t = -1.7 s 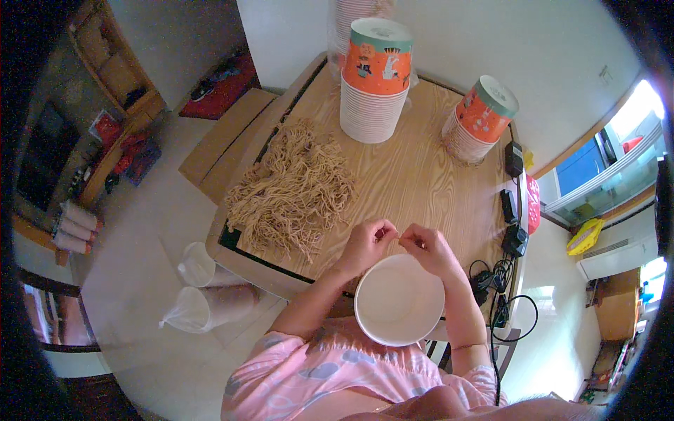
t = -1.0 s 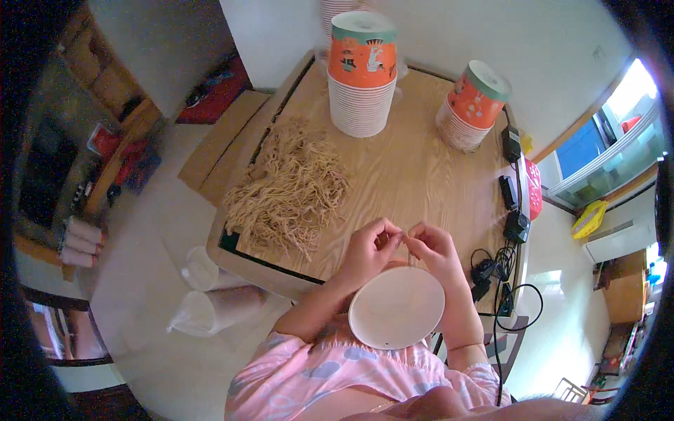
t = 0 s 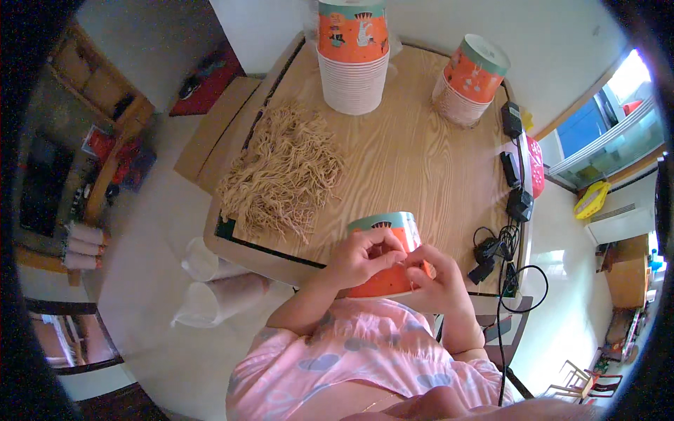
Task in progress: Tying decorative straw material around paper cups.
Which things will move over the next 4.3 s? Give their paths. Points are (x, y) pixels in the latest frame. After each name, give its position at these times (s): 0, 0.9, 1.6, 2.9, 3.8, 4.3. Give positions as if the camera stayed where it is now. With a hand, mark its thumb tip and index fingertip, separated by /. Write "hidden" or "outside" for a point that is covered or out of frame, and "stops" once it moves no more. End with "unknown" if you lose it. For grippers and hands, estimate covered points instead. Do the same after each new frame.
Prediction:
orange and green paper cup: (383, 254) (381, 246) (388, 256) (387, 251) (384, 240) (383, 242)
left hand: (401, 257)/(399, 255) (400, 266)/(412, 250) (401, 264)/(397, 257) (394, 245)/(388, 245) (399, 263)/(415, 241) (394, 265)/(394, 259)
right hand: (409, 275)/(410, 268) (409, 271)/(412, 268) (415, 289)/(416, 275) (412, 285)/(417, 273) (409, 269)/(415, 264) (407, 283)/(412, 274)

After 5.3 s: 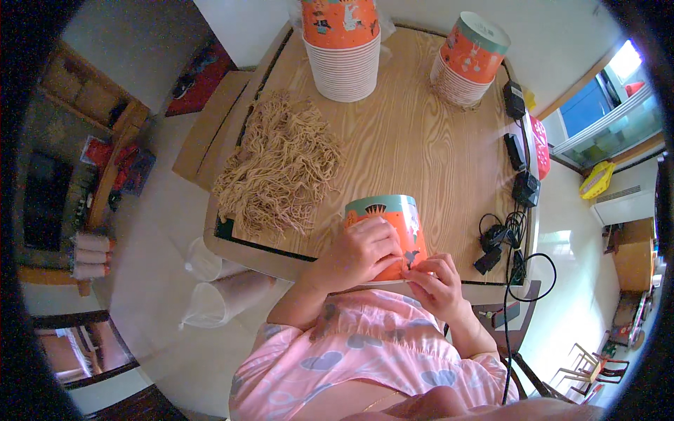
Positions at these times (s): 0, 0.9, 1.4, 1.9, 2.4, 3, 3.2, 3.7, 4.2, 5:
orange and green paper cup: (384, 238) (385, 233) (383, 220) (400, 222) (402, 222) (401, 219) (401, 219) (402, 220) (402, 225) (408, 255)
single tan straw string: (404, 270) (403, 266) (424, 224) (377, 219) (418, 234) (361, 231) (361, 231) (459, 231) (408, 238) (402, 279)
left hand: (395, 258)/(394, 252) (393, 252)/(395, 246) (407, 251)/(406, 248) (363, 221)/(362, 216) (404, 254)/(410, 241) (410, 279)/(419, 267) (410, 279)/(421, 263) (410, 287)/(419, 266) (369, 200)/(360, 178) (389, 269)/(397, 247)
right hand: (410, 285)/(409, 273) (410, 280)/(409, 269) (426, 235)/(438, 235) (429, 261)/(436, 262) (441, 240)/(435, 238) (409, 242)/(403, 242) (405, 235)/(393, 237) (515, 178)/(508, 159) (423, 229)/(423, 211) (407, 269)/(401, 261)

